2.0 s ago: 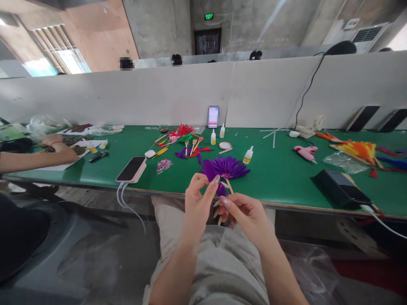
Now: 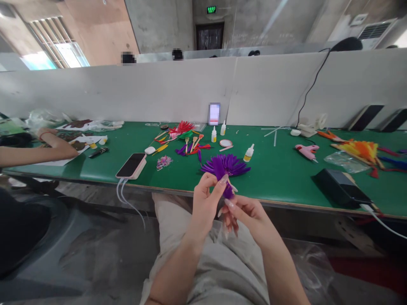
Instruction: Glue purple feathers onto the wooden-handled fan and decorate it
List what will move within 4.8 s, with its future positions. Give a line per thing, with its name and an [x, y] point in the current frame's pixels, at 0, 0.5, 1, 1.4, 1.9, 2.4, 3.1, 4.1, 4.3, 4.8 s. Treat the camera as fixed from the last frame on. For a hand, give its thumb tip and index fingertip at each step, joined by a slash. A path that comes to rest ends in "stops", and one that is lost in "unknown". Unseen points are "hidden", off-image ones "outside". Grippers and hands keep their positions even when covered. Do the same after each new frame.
single purple feather: [226, 188] [227, 189] [226, 189] [225, 189] [223, 183] [222, 183] [221, 182] stops
left hand: [225, 180]/[227, 193] [227, 180]/[222, 194] [225, 180]/[222, 194] [221, 179]/[224, 185] [227, 181]/[227, 193] [226, 181]/[227, 193] [225, 179]/[227, 191] stops
right hand: [228, 203]/[223, 214] [234, 195]/[227, 211] [229, 198]/[225, 212] [232, 197]/[225, 210] [226, 200]/[227, 206] [223, 204]/[226, 208] [221, 212]/[224, 205] [225, 206]/[223, 206] [225, 206]/[222, 207] [226, 208]/[228, 222]

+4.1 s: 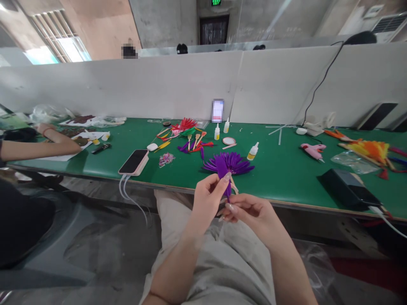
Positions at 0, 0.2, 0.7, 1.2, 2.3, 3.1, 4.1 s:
left hand: [229, 177]/[230, 189] [227, 176]/[230, 190] [227, 176]/[231, 188] [227, 177]/[229, 187] [234, 180]/[239, 193] [225, 175]/[228, 185] [226, 177]/[230, 187]
right hand: [229, 205]/[226, 205] [230, 205]/[226, 206] [230, 207]/[231, 221] [230, 200]/[228, 210] [231, 194]/[230, 210] [233, 201]/[222, 202] [228, 202]/[228, 215]

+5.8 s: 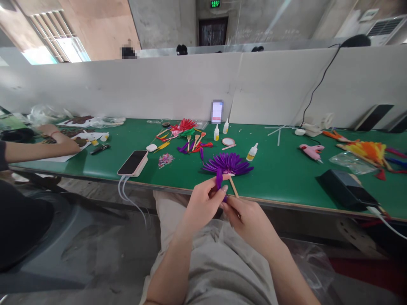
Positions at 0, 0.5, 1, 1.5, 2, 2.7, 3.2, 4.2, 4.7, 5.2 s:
single purple feather: [219, 181] [218, 182] [219, 182] [217, 181] [213, 179] [214, 180] [199, 172] [170, 170] [182, 168] hidden
left hand: [227, 188]/[231, 176] [226, 185]/[228, 173] [227, 184]/[229, 173] [224, 182]/[228, 172] [220, 179]/[222, 170] [220, 180]/[223, 171] [208, 172]/[208, 164] [177, 167]/[176, 165] [187, 165]/[186, 165] unknown
right hand: [224, 204]/[226, 217] [230, 209]/[220, 207] [227, 208]/[220, 207] [232, 207]/[222, 198] [228, 210]/[222, 202] [226, 205]/[229, 215] [254, 188]/[248, 200] unknown

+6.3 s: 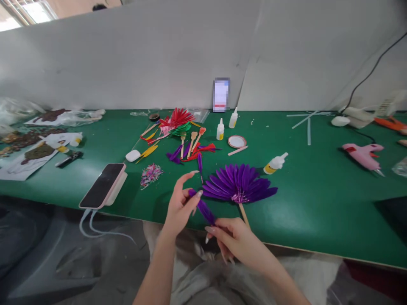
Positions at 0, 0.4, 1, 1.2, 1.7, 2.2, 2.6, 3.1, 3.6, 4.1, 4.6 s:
single purple feather: [203, 208] [216, 219] [191, 182] [206, 172] [267, 163] [265, 166] [265, 169] [264, 172] [264, 171] [262, 174] [261, 176]
left hand: [203, 193]/[194, 176] [206, 206]/[207, 204] [193, 182]/[191, 184] [213, 174]/[209, 174] [273, 170]/[259, 167] [271, 172]/[257, 167] [272, 176]/[256, 170] [271, 178]/[255, 171] [270, 178]/[254, 170] [268, 182]/[253, 173] [264, 182]/[252, 175]
right hand: [208, 226]/[211, 243] [225, 233]/[225, 252] [264, 231]/[256, 245] [273, 228]/[263, 223] [255, 221]/[252, 203] [238, 218]/[243, 191] [239, 214]/[243, 189] unknown

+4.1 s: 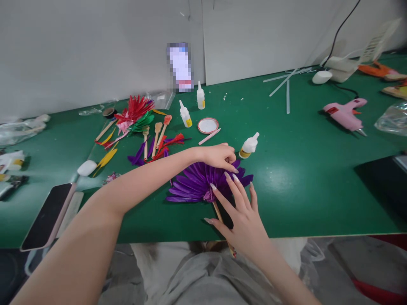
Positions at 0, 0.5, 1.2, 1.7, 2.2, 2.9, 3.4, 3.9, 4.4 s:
left hand: [240, 173]/[224, 166] [236, 174]/[222, 169] [237, 158]/[230, 161] [243, 170]/[236, 168] [237, 175]/[230, 169] [226, 172]/[225, 169] [232, 165]/[231, 168] [232, 167]/[228, 171] [232, 163]/[226, 167]

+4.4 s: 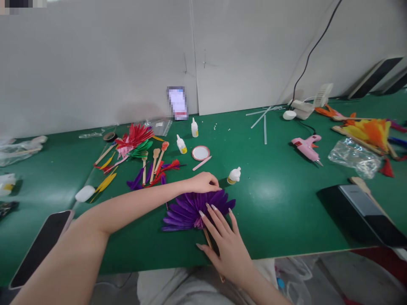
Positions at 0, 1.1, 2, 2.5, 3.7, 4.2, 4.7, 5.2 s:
purple feather fan with wooden handle: [198, 213] [198, 213] [198, 213] [198, 213] [193, 203] [192, 205] [182, 213] [179, 218]
left hand: [222, 190]/[217, 193] [223, 187]/[217, 192] [225, 181]/[228, 179] [202, 266]/[194, 278] [164, 237]/[163, 248] [183, 180]/[184, 183] [180, 188]/[179, 190] [172, 190]/[172, 194]
right hand: [205, 242]/[202, 215] [204, 242]/[202, 215] [203, 246]/[202, 217] [227, 246]/[230, 263] [183, 217]/[182, 219] [184, 218]/[183, 224] [179, 223]/[177, 229] [174, 228]/[173, 232]

